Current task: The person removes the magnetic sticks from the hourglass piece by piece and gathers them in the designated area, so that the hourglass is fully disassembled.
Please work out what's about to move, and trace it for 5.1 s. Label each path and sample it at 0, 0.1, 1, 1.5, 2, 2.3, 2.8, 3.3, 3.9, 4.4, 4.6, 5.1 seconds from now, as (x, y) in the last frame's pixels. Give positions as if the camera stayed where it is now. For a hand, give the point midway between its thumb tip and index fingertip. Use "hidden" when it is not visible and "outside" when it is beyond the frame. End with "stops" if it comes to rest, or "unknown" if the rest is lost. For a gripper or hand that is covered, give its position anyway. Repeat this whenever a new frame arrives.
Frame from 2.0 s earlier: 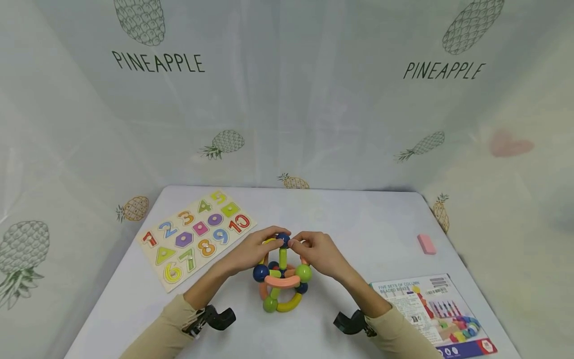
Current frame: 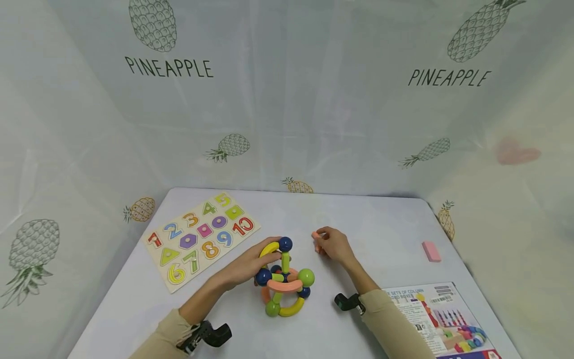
dark blue magnetic ball: (285, 244) (285, 244) (287, 243) (288, 243) (287, 242) (288, 241) (292, 237) (299, 231) (315, 215) stops
right hand: (317, 238) (317, 237) (281, 249) (283, 250) (284, 248) (283, 247) (288, 241) (295, 233) (315, 216) stops

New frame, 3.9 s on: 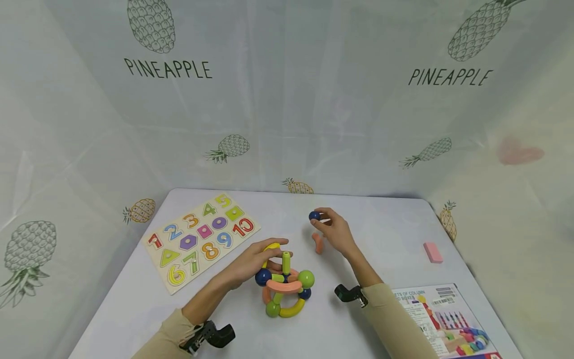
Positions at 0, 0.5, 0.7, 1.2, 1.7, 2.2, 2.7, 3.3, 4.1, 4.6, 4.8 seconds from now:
right hand: (315, 217) (317, 217) (317, 217) (316, 218) (317, 219) (316, 220) (319, 215) (293, 241) (287, 265) (283, 263) (282, 263)

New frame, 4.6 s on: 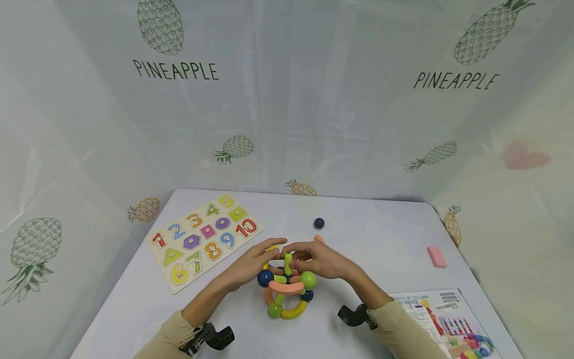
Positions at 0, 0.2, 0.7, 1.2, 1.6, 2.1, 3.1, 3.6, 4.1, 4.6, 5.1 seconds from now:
short green magnetic stick: (288, 264) (287, 264) (285, 263) (292, 258) (314, 252) (329, 271) stops
yellow curved magnetic stick: (271, 248) (270, 249) (270, 249) (270, 249) (270, 249) (270, 250) (269, 249) (270, 250) (271, 249) (274, 246) (285, 240)
dark blue magnetic ball: (265, 278) (265, 278) (265, 278) (265, 278) (265, 278) (265, 278) (265, 278) (265, 278) (265, 278) (264, 271) (270, 253)
short green magnetic stick: (280, 279) (280, 279) (280, 279) (280, 279) (280, 279) (280, 279) (280, 279) (280, 279) (280, 279) (279, 275) (284, 265)
right hand: (286, 264) (285, 265) (283, 264) (288, 259) (312, 254) (328, 272) (328, 272) (326, 259) (285, 251) (272, 254) (287, 245)

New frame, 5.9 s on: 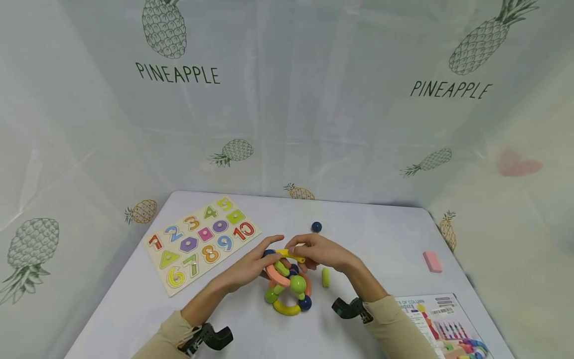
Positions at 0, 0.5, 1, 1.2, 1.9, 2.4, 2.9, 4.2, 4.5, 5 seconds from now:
yellow curved magnetic stick: (290, 254) (289, 256) (303, 236) (304, 234) (326, 236) (325, 248) (323, 248) stops
dark blue magnetic ball: (269, 255) (269, 255) (270, 253) (270, 252) (271, 252) (272, 251) (271, 252) (273, 248) (275, 247) (281, 246)
right hand: (289, 256) (285, 257) (299, 233) (302, 231) (328, 234) (328, 246) (326, 246) (275, 254) (274, 252) (280, 252)

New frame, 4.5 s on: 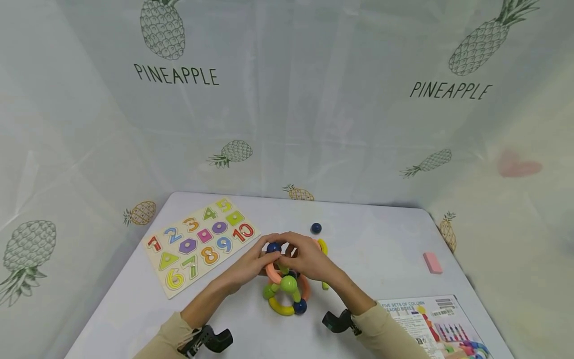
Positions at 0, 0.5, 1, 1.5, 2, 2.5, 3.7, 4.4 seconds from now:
dark blue magnetic ball: (274, 249) (280, 248) (282, 249) (282, 249) (282, 248) (281, 248) (293, 234) (333, 228)
left hand: (279, 246) (282, 251) (280, 252) stops
right hand: (273, 254) (279, 254) (280, 253) (278, 255) (278, 256) (278, 254) (291, 239) (333, 229)

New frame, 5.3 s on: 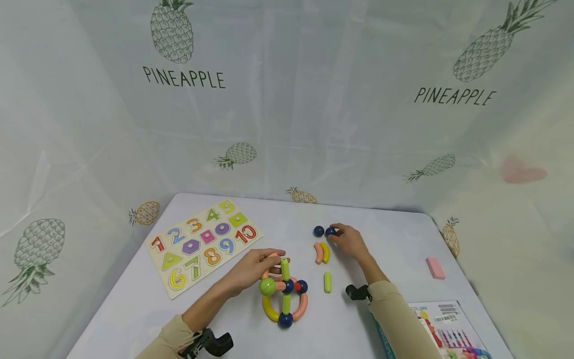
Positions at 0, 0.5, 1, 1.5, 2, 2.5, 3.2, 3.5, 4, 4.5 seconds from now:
short green magnetic stick: (286, 270) (286, 270) (286, 270) (286, 269) (285, 268) (285, 266) (286, 266) (291, 260) (317, 245) (337, 271)
right hand: (332, 234) (333, 233) (312, 231) (282, 267) (282, 271) (281, 270) (283, 270) (288, 264) (316, 245) (336, 271)

